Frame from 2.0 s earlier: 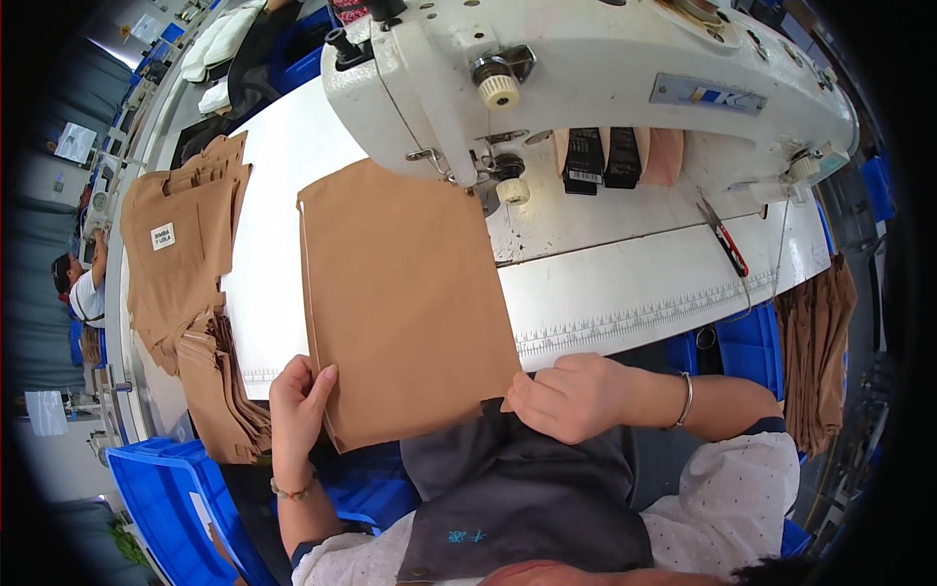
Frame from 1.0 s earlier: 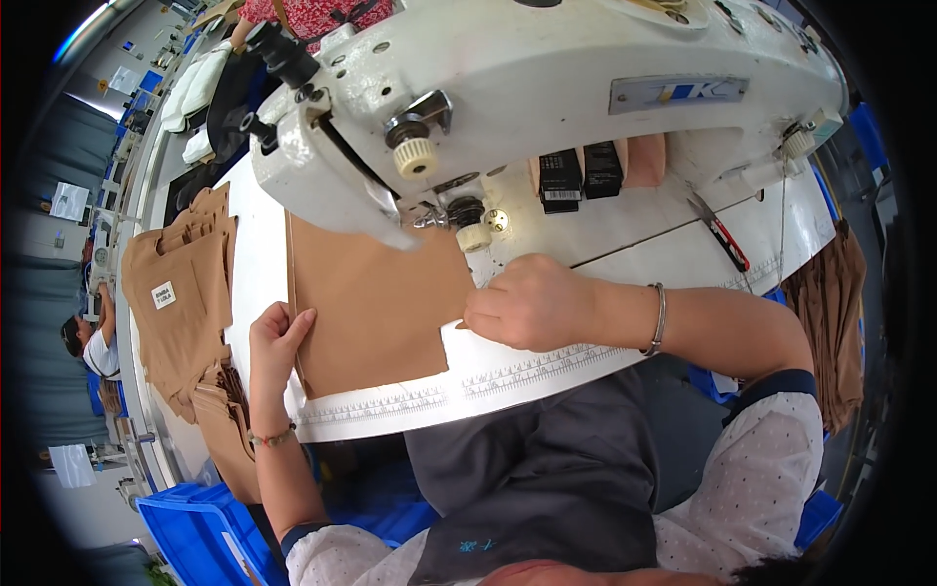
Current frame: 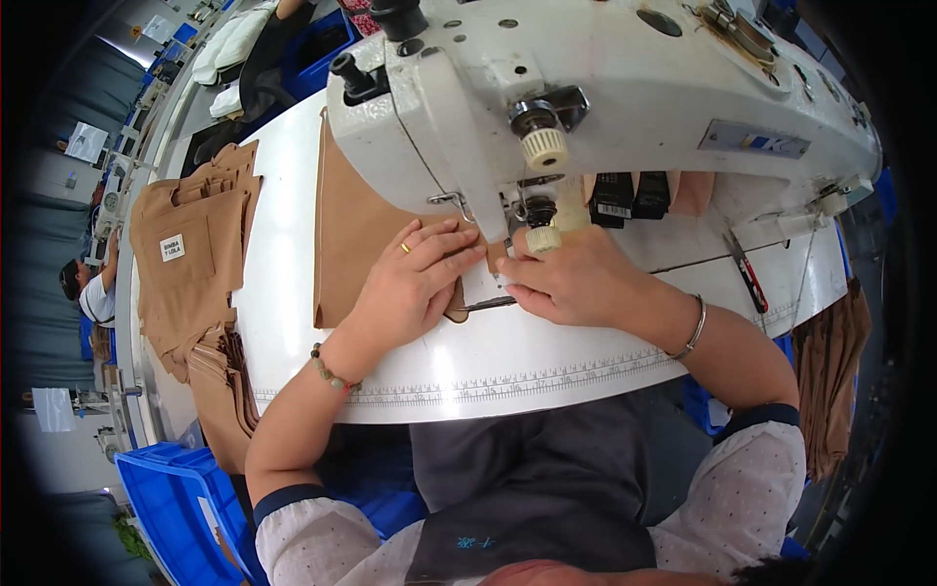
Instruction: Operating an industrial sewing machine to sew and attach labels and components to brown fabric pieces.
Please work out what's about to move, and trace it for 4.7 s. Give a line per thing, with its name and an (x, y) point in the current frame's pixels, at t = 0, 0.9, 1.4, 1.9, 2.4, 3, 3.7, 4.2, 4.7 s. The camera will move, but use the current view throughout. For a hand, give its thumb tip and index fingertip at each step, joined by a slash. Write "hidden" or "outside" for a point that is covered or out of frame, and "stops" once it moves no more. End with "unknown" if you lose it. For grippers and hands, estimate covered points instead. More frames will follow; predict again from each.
brown fabric bag lining: (373, 220) (365, 240) (386, 340) (392, 334) (388, 331) (391, 327) (401, 309) (401, 312) (382, 308)
left hand: (449, 275)/(480, 250) (425, 285)/(399, 259) (452, 281)/(445, 257) (457, 266)/(452, 251) (471, 257)/(464, 242) (475, 242)/(467, 226) (489, 219)/(494, 179) (475, 234)/(464, 201) (491, 379)/(486, 375)
right hand: (514, 292)/(517, 274) (509, 340)/(513, 320) (512, 376)/(498, 336) (509, 341)/(496, 326) (515, 337)/(509, 323) (516, 331)/(508, 318) (526, 307)/(524, 298) (521, 329)/(525, 322) (521, 393)/(518, 382)

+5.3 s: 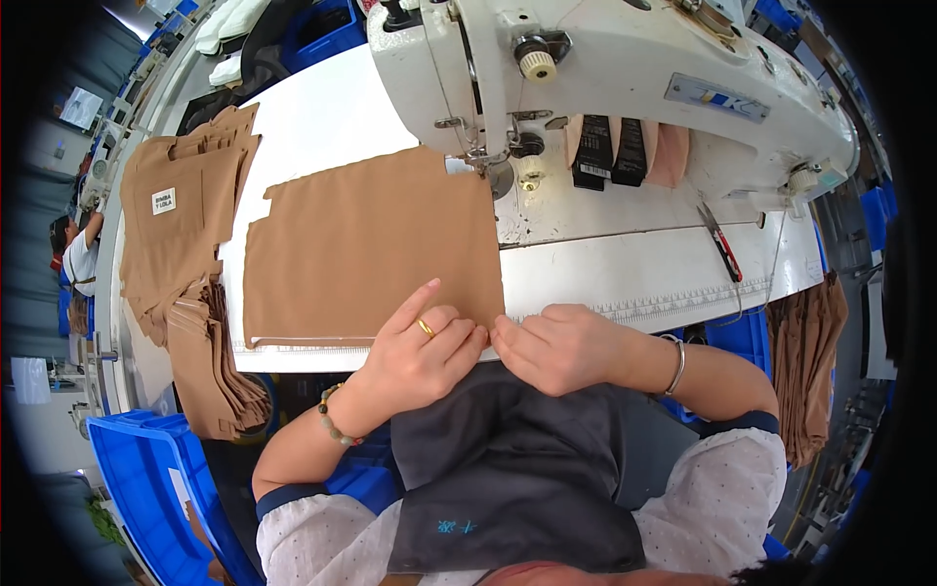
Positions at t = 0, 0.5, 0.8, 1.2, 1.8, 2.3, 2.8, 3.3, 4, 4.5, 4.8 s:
brown fabric bag lining: (373, 249) (369, 244) (368, 217) (358, 184) (358, 166) (360, 167) (354, 166) (337, 148) (338, 289) (430, 367) (440, 362)
left hand: (470, 341)/(473, 332) (477, 312)/(480, 253) (472, 276)/(473, 221) (467, 235)/(467, 185) (470, 232)/(473, 210) (454, 241)/(474, 217) (456, 214)/(472, 198) (401, 202)/(402, 185) (203, 304)/(177, 317) (409, 321)/(388, 298) (422, 314)/(400, 309)
right hand: (515, 342)/(508, 334) (525, 337)/(513, 327) (517, 302)/(522, 296) (504, 263)/(514, 260) (509, 226)/(495, 214) (514, 232)/(510, 225) (516, 230)/(522, 227) (514, 224)/(513, 222) (457, 288)/(445, 201) (499, 412)/(496, 353) (473, 241)/(480, 221)

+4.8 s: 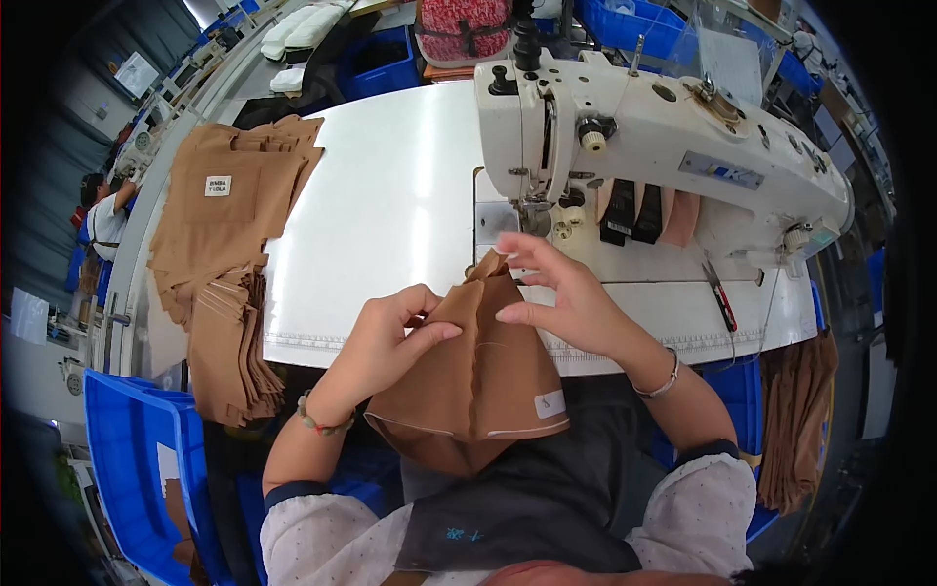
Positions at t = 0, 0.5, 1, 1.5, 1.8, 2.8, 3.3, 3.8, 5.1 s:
brown fabric bag lining: (468, 374) (436, 393) (256, 389) (428, 284) (434, 282) (386, 253) (434, 221) (413, 235) (400, 206)
left hand: (456, 331)/(437, 324) (419, 323)/(419, 317) (225, 317)/(225, 317) (494, 240)/(490, 235) (497, 236)/(494, 219) (484, 252)/(488, 214) (482, 293)/(500, 273) (484, 278)/(511, 249) (488, 227)/(482, 230)
right hand: (512, 271)/(519, 256) (515, 348)/(514, 357) (316, 432)/(289, 402) (507, 319)/(515, 316) (513, 321)/(520, 314) (525, 296)/(523, 286) (524, 293)/(522, 284) (526, 314)/(519, 292) (526, 273)/(519, 254)

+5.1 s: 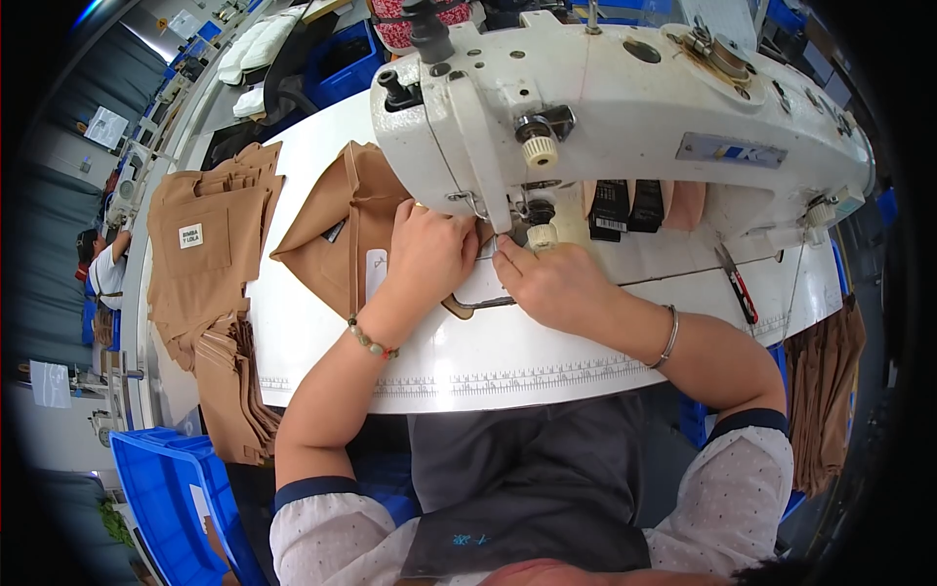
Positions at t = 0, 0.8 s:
brown fabric bag lining: (369, 227) (331, 176)
left hand: (469, 233)/(464, 236) (272, 265)/(265, 254)

